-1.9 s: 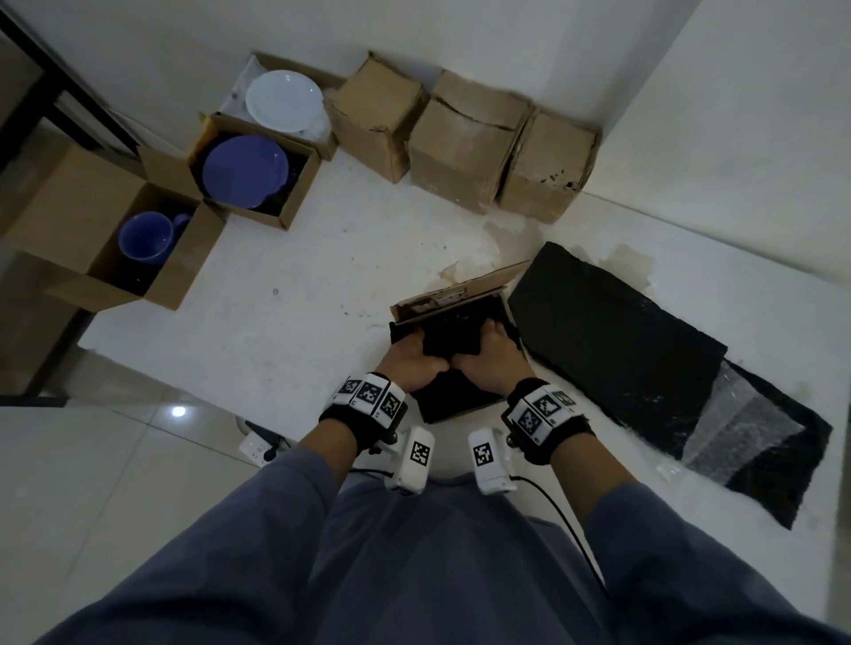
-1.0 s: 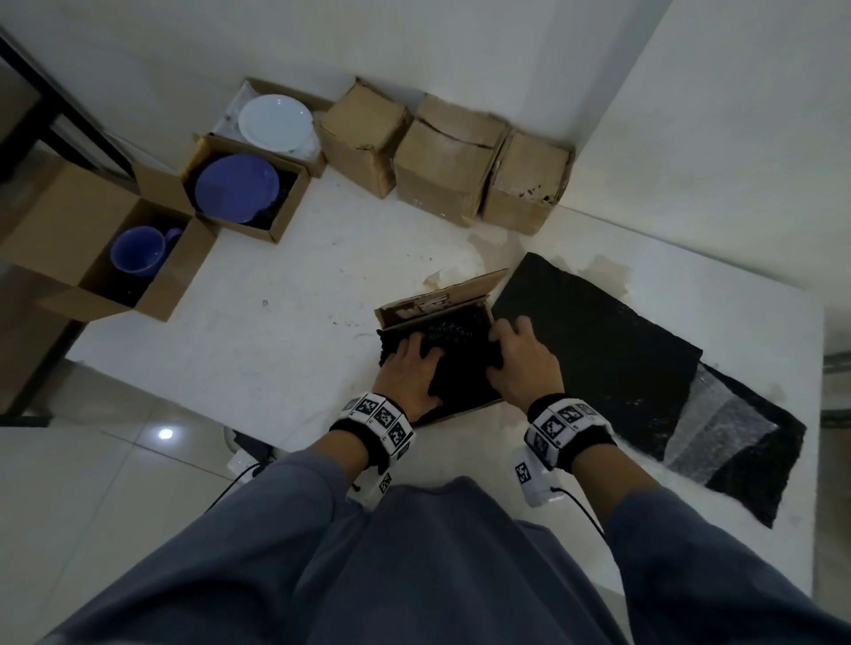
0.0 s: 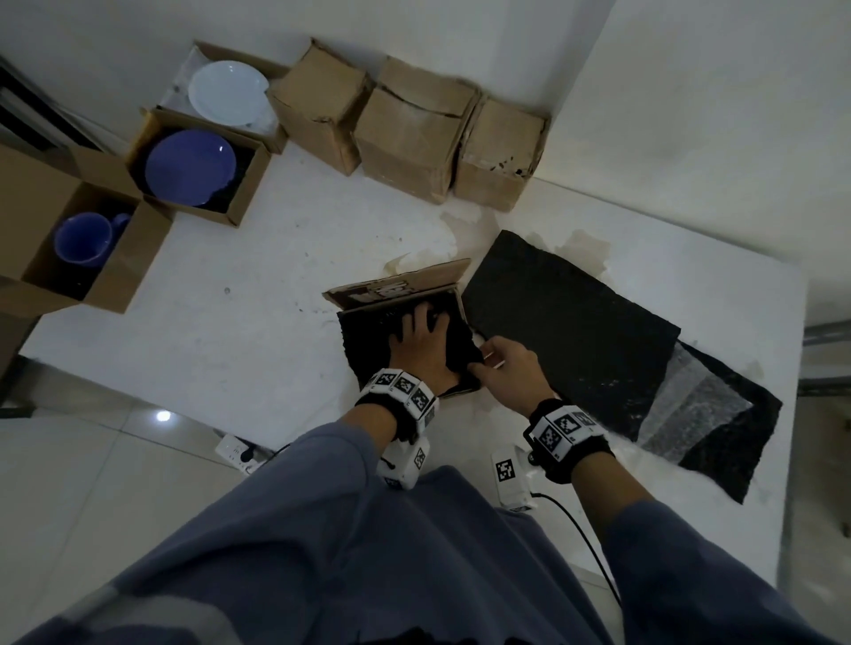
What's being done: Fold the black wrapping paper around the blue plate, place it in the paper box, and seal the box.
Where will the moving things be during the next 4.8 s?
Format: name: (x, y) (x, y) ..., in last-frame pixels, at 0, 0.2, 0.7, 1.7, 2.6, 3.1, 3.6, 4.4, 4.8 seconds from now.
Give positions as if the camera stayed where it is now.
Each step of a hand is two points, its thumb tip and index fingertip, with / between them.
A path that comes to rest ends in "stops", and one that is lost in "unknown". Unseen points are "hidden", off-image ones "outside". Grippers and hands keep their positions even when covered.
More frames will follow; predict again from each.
left hand: (461, 377)/(445, 317) (443, 364)/(441, 321) (466, 370)/(440, 320) (463, 361)/(440, 318) (448, 374)/(443, 316) (441, 385)/(439, 316) (441, 386)/(441, 315) (438, 389)/(440, 314) (428, 379)/(436, 335)
right hand: (470, 365)/(478, 359) (475, 371)/(482, 363) (477, 370)/(481, 361) (474, 368)/(479, 363) (462, 370)/(458, 335) (450, 362)/(456, 328) (454, 365)/(462, 331) (447, 365)/(453, 307) (446, 362)/(454, 309)

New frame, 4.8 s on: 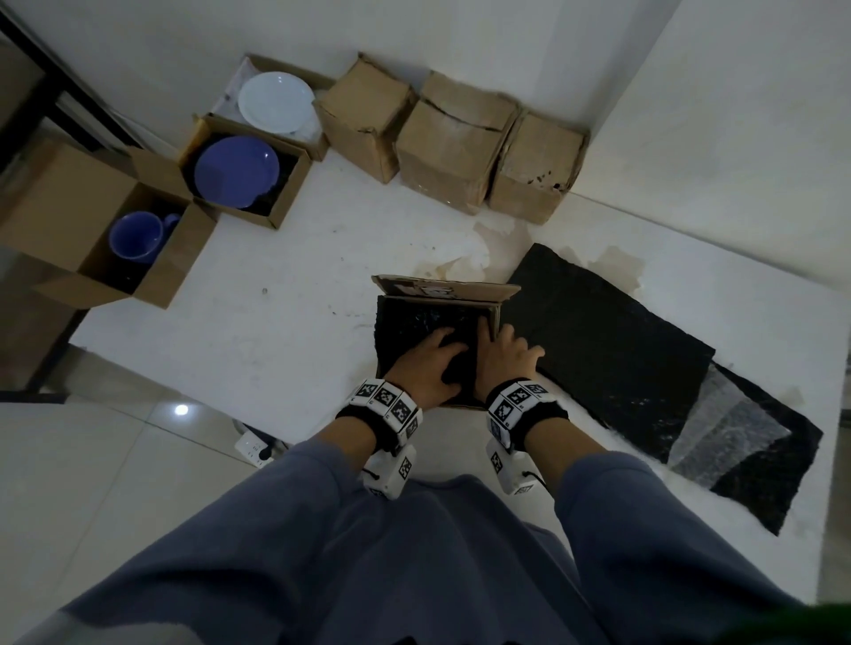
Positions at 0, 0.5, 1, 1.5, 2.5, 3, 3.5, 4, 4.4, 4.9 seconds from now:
small black wrapping paper bundle: (431, 346) (434, 360) (433, 360) (431, 360) (434, 360) (434, 360) (433, 361) (441, 361) (436, 363) (434, 361)
left hand: (457, 388)/(466, 344) (390, 373)/(414, 361) (389, 367)/(414, 320) (376, 381)/(407, 338) (389, 360)/(417, 320) (378, 370)/(411, 328) (383, 369)/(416, 319) (398, 388)/(420, 351) (413, 396)/(439, 316) (416, 399)/(443, 320)
right hand: (475, 371)/(485, 319) (461, 377)/(471, 362) (455, 397)/(460, 349) (445, 397)/(458, 350) (444, 391)/(459, 348) (444, 392)/(459, 350) (443, 391)/(459, 347) (461, 401)/(468, 371) (453, 383)/(463, 326) (442, 394)/(447, 332)

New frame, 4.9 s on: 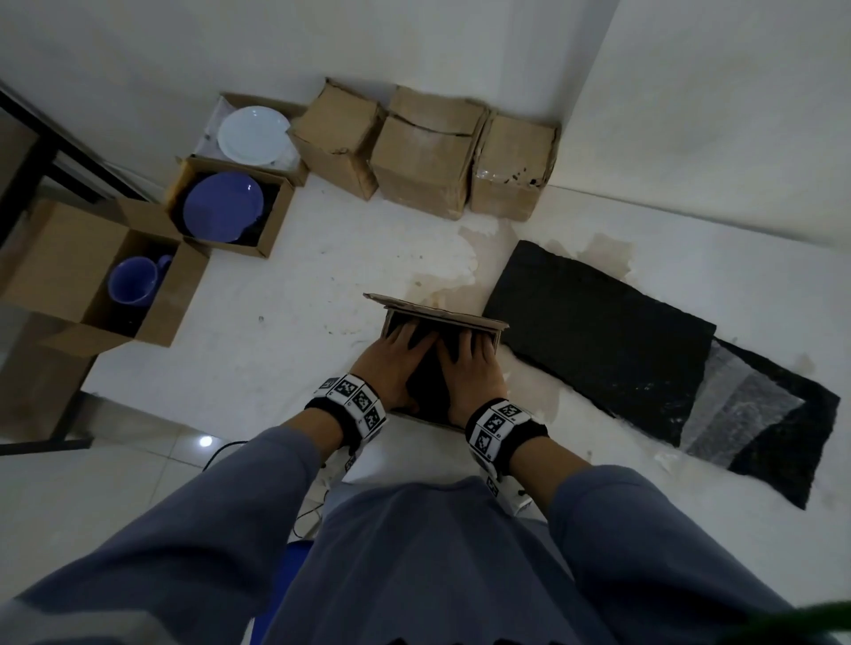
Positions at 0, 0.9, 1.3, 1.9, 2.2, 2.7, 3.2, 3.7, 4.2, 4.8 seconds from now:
flat brown cardboard box with white label: (433, 359) (424, 375) (431, 364) (433, 355) (425, 316) (424, 316) (425, 314) (424, 317) (425, 317) (404, 250)
small black wrapping paper bundle: (431, 370) (424, 389) hidden hidden hidden hidden hidden hidden hidden hidden
left hand: (417, 409)/(435, 328) (376, 313)/(402, 336) (387, 399)/(387, 403) (384, 412)/(385, 400) (392, 382)/(388, 369) (396, 381)/(393, 370) (394, 379)/(392, 369) (400, 385)/(394, 367) (386, 379)/(387, 362) (342, 308)/(340, 284)
right hand: (444, 401)/(442, 339) (475, 344)/(472, 344) (449, 435)/(458, 418) (448, 427)/(456, 415) (462, 369)/(458, 359) (427, 374)/(445, 361) (423, 381)/(443, 359) (450, 377)/(456, 361) (456, 366)/(473, 333) (411, 294)/(436, 257)

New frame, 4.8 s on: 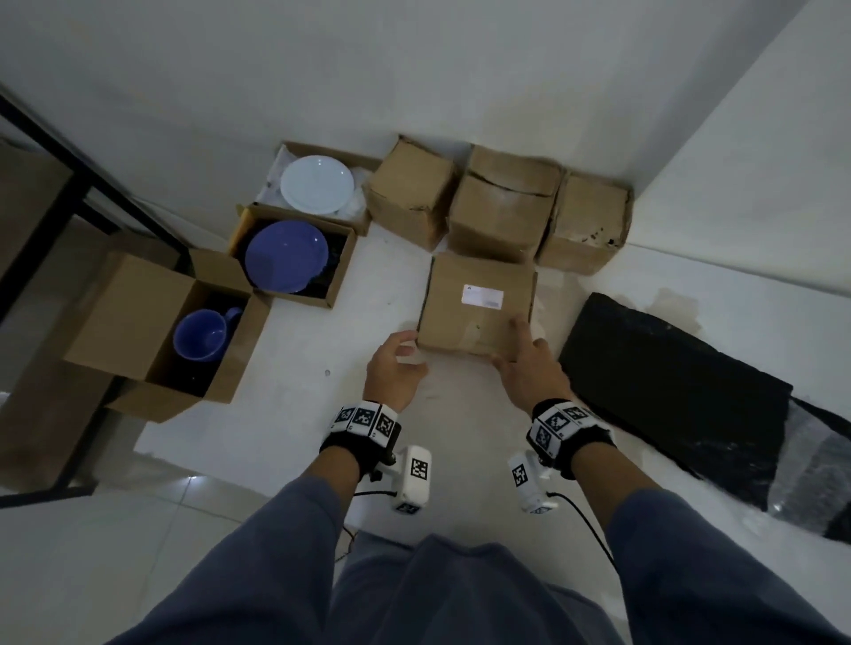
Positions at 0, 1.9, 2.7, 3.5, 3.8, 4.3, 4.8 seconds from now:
cardboard box with yellow printed lid: (296, 259) hidden hidden hidden hidden hidden (622, 499)
blue plate: (286, 255) hidden hidden hidden hidden hidden (609, 479)

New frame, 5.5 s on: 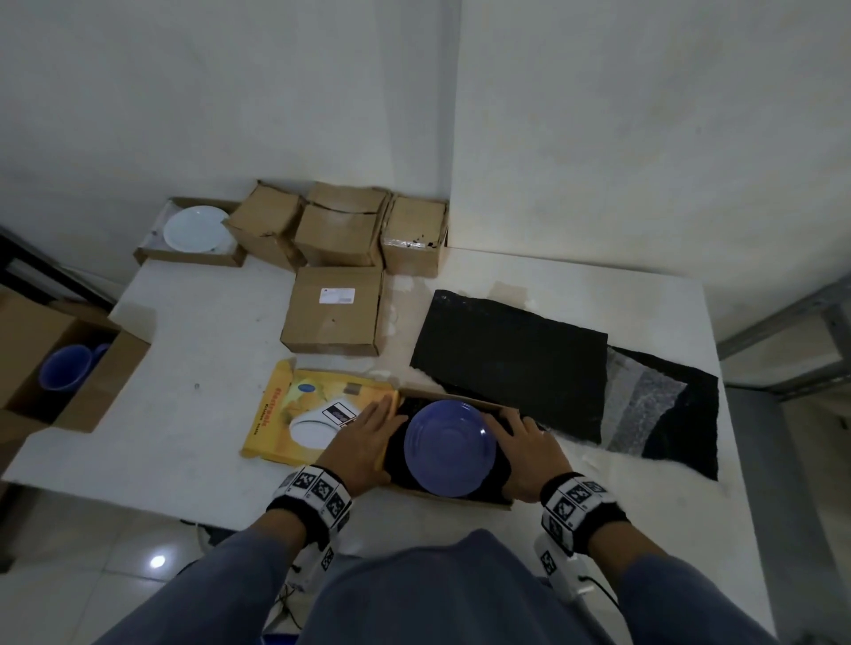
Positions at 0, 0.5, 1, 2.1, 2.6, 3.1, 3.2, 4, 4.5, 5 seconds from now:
cardboard box with yellow printed lid: (412, 439) (426, 445) (426, 444) (320, 423) stops
blue plate: (449, 447) (464, 460) (464, 460) (464, 460) (464, 460) hidden hidden hidden hidden hidden
large black wrapping paper sheet: (513, 362) (513, 362) (518, 361) (477, 343) (477, 392) (462, 437) (460, 441) (457, 444) stops
left hand: (392, 475)/(403, 408) (405, 466)/(411, 414) (394, 445)/(415, 419) (435, 332)/(429, 324) (402, 359)/(402, 347) (382, 431)/(377, 421) (380, 443)/(371, 425) (416, 463)/(437, 414) (410, 466)/(428, 402) (429, 479)/(450, 410)
right hand: (491, 483)/(484, 413) (538, 418)/(542, 405) (563, 408)/(618, 380) (533, 366)/(535, 351) (589, 403)/(587, 394) (547, 463)/(554, 469) (547, 466)/(558, 474) (500, 481)/(489, 409) (495, 474)/(494, 405) (475, 492)/(474, 415)

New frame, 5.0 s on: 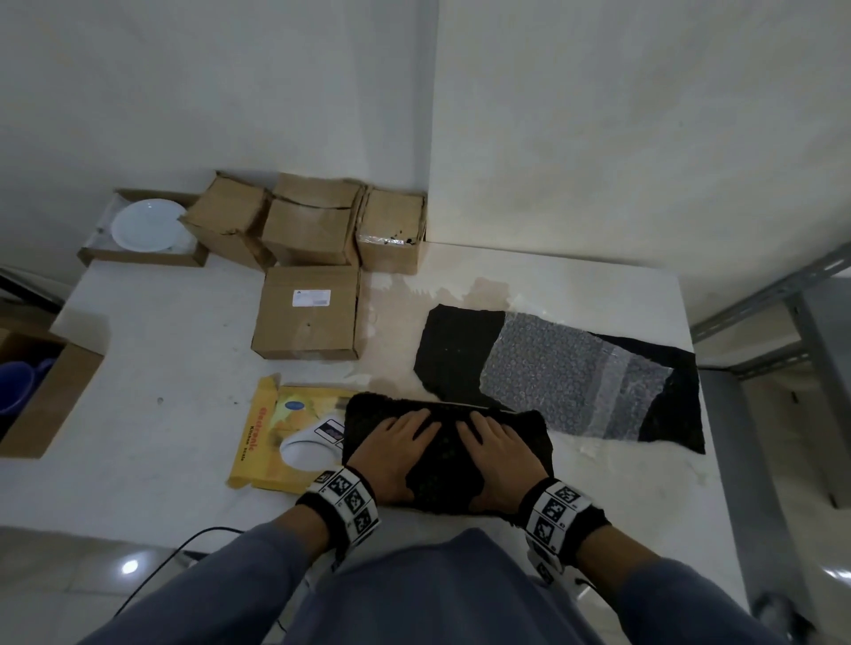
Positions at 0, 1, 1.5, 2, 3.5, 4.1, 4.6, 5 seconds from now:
left hand: (417, 487)/(436, 415) (421, 481)/(436, 406) (400, 483)/(423, 420) (379, 513)/(402, 455) (426, 463)/(406, 430) (407, 491)/(418, 443) (418, 488)/(436, 418) (418, 491)/(446, 419)
right hand: (464, 498)/(460, 419) (463, 485)/(467, 423) (495, 512)/(489, 446) (502, 512)/(499, 448) (475, 478)/(477, 444) (502, 499)/(477, 434) (485, 463)/(477, 415) (474, 481)/(470, 422)

